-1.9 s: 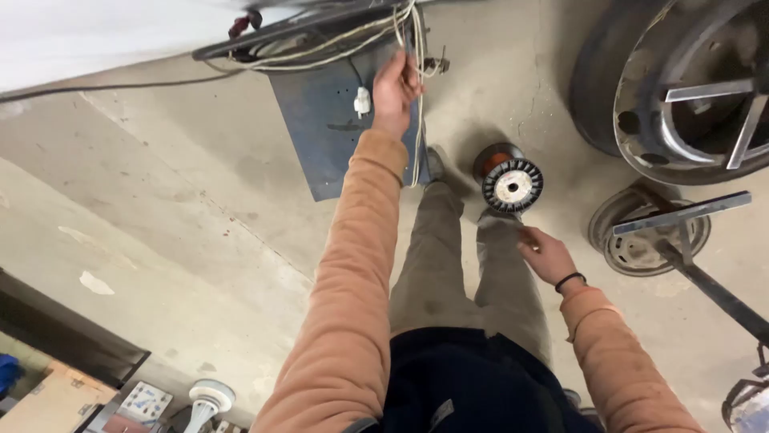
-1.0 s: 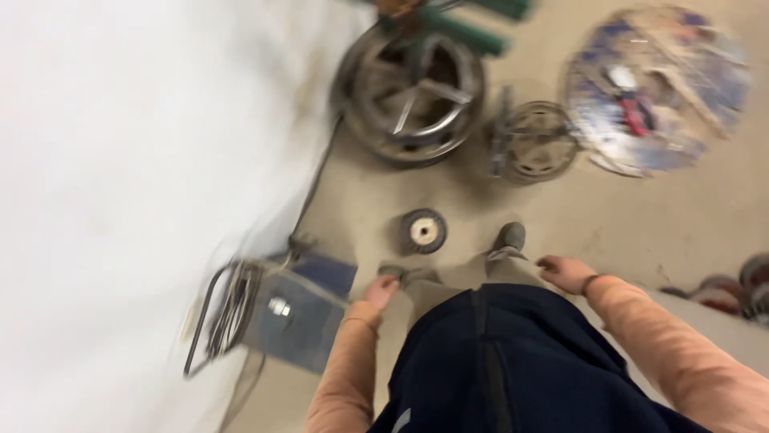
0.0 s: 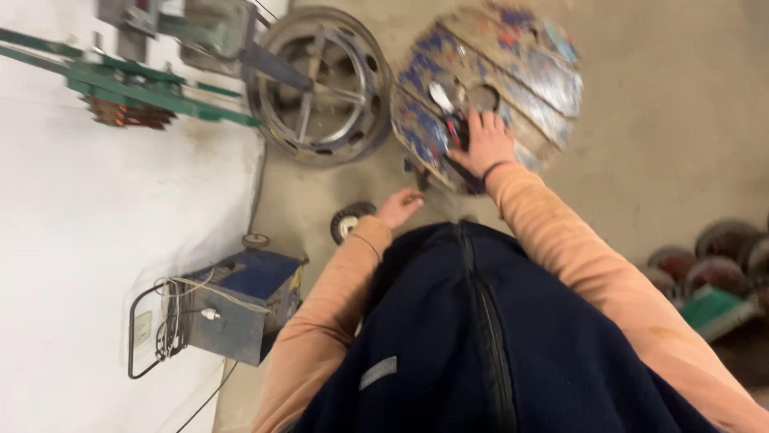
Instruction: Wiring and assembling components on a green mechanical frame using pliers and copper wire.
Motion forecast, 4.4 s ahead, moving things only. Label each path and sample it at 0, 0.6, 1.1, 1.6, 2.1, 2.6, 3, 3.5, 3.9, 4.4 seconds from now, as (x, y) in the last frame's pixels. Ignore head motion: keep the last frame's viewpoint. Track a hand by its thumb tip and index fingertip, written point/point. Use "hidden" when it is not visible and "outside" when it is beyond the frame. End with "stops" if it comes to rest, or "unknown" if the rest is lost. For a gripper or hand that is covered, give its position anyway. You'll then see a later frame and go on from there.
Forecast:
red-handled pliers: (452, 118) (550, 126) outside outside outside outside outside outside outside outside
left hand: (422, 202)/(422, 194) (470, 136)/(471, 133) (548, 79)/(546, 82) outside outside outside outside outside outside outside
right hand: (450, 153)/(473, 109) (570, 127)/(538, 121) outside outside outside outside outside outside outside outside

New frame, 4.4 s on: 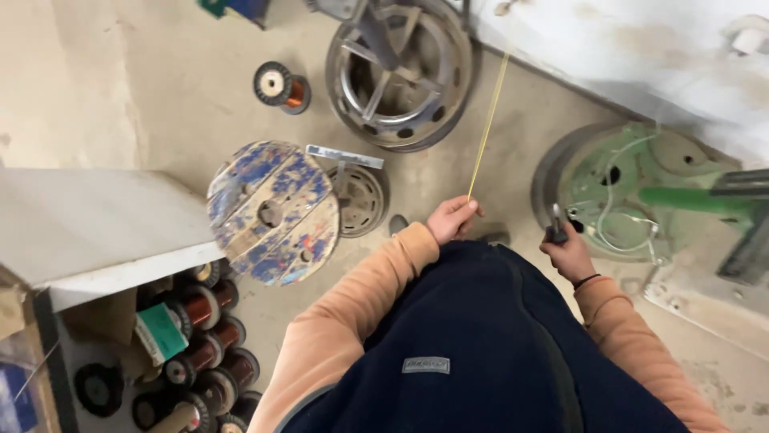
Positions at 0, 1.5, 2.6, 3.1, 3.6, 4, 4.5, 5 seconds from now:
red-handled pliers: (558, 227) (383, 237) (393, 224) (430, 266) (466, 281) (460, 232) (446, 201) (452, 201)
yellow string: (485, 138) (344, 235) (370, 211) (421, 210) (415, 165) (421, 196) stops
left hand: (475, 204)/(482, 215) (330, 251)/(350, 238) (301, 220)/(303, 208) (419, 202)/(431, 215) (421, 167)/(426, 180) (415, 200)/(430, 208) stops
right hand: (541, 244)/(547, 235) (391, 259)/(385, 240) (394, 246)/(396, 237) (425, 281)/(437, 267) (454, 288)/(466, 292) (461, 252)/(464, 238) (444, 219)/(442, 204) (454, 219)/(453, 203)

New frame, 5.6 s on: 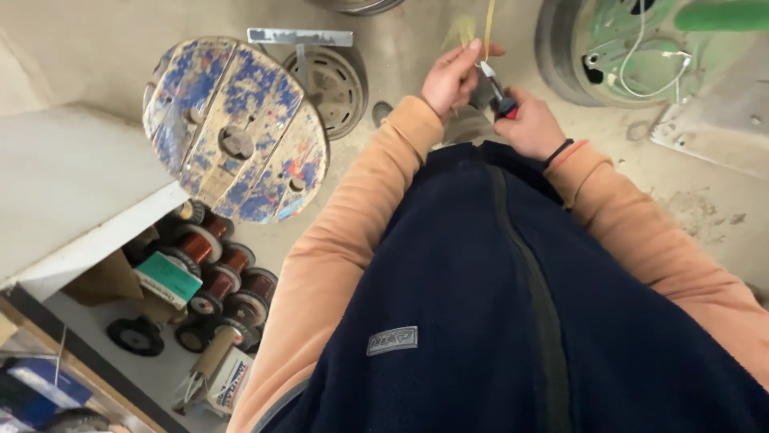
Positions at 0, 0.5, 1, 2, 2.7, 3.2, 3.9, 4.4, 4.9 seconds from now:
red-handled pliers: (497, 93) (542, 107) (558, 77) (487, 3) outside (503, 92) (294, 86) (255, 101) (255, 101)
yellow string: (487, 38) (531, 25) outside outside (416, 14) (285, 150) (257, 183) (251, 205) (306, 245)
left hand: (472, 40)/(503, 50) outside outside outside/(473, 3) (420, 17)/(438, 25) (290, 145)/(301, 134) (241, 170)/(243, 158) (245, 231)/(239, 210) (307, 244)/(279, 240)
right hand: (499, 122)/(503, 96) (545, 135)/(547, 118) (558, 102)/(557, 90) (498, 28)/(485, 4) (539, 31)/(536, 18) (520, 102)/(514, 91) (307, 111)/(306, 81) (245, 175)/(261, 177) (302, 220)/(317, 214)

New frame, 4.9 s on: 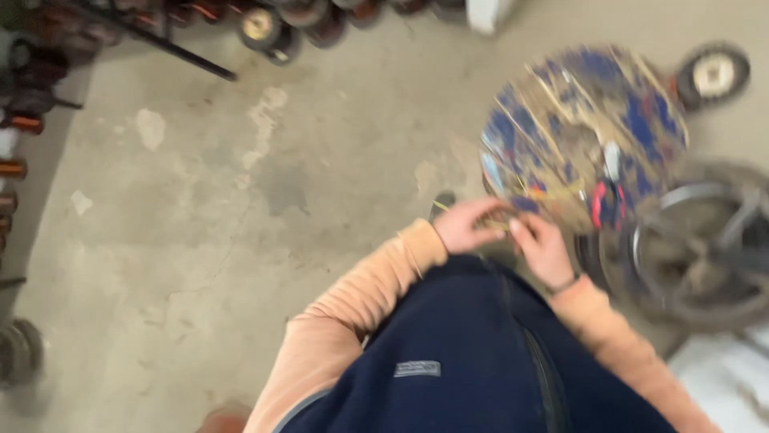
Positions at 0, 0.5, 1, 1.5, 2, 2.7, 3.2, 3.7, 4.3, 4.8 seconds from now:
yellow string: (490, 223) (445, 195) (446, 202) (473, 217) (466, 217) (469, 216) (468, 221) stops
left hand: (503, 236)/(513, 209) (447, 203)/(446, 193) (440, 205)/(439, 213) (463, 215)/(462, 216) (461, 212)/(457, 214) (461, 210)/(460, 217) (461, 215)/(456, 218) (458, 218)/(452, 222) (459, 220)/(457, 213) (450, 230)/(461, 221)
right hand: (514, 224)/(513, 237) (466, 194)/(463, 198) (452, 207)/(454, 200) (491, 210)/(476, 233) (491, 212)/(484, 220) (482, 231)/(493, 216) (473, 233)/(471, 223) (469, 230)/(474, 220) (463, 230)/(470, 224) (468, 234)/(471, 229)

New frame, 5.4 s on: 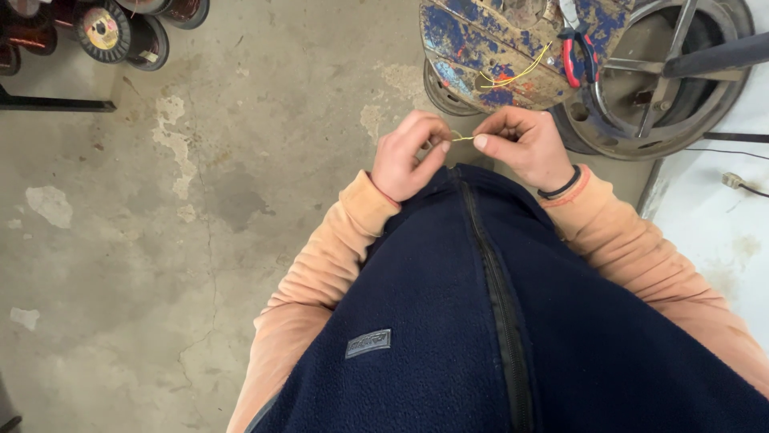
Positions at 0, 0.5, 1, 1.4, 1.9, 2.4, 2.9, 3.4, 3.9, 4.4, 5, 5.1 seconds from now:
yellow string: (461, 138) (396, 118) (320, 88) (309, 91) (299, 89) (274, 41) outside outside outside outside outside outside
yellow string piece: hidden (444, 115) (426, 101) (476, 97) (502, 89) (502, 89) hidden hidden hidden hidden hidden hidden
left hand: (447, 146)/(448, 138) (390, 108)/(393, 103) (308, 80)/(308, 72) (291, 89)/(289, 84) (283, 87)/(286, 82) (252, 33)/(261, 35) outside outside outside outside outside outside
right hand: (479, 143)/(479, 136) (487, 122)/(485, 123) (498, 106)/(495, 106) (514, 74)/(518, 69) (536, 30)/(540, 27) (282, 58)/(271, 33) outside outside outside outside outside outside

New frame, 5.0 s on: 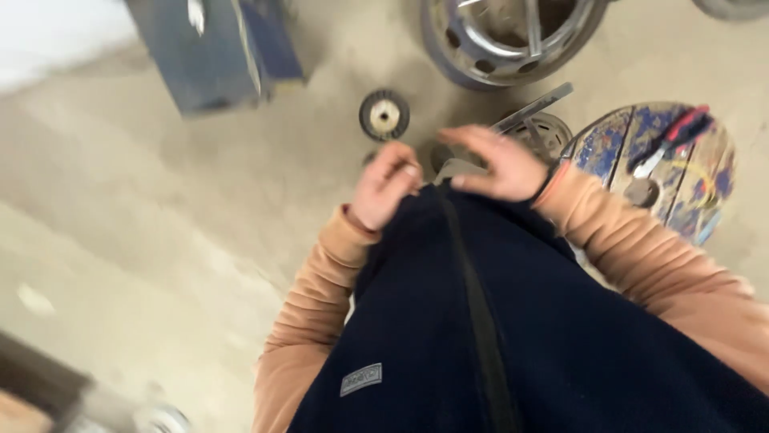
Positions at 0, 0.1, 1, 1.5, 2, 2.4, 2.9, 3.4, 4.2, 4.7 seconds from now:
yellow string: (421, 171) (451, 164) outside outside outside outside outside outside outside outside
left hand: (412, 170)/(414, 164) (446, 164)/(451, 161) outside outside outside outside outside outside outside outside
right hand: (454, 182)/(440, 133) (441, 197)/(438, 147) outside outside outside outside outside outside outside outside

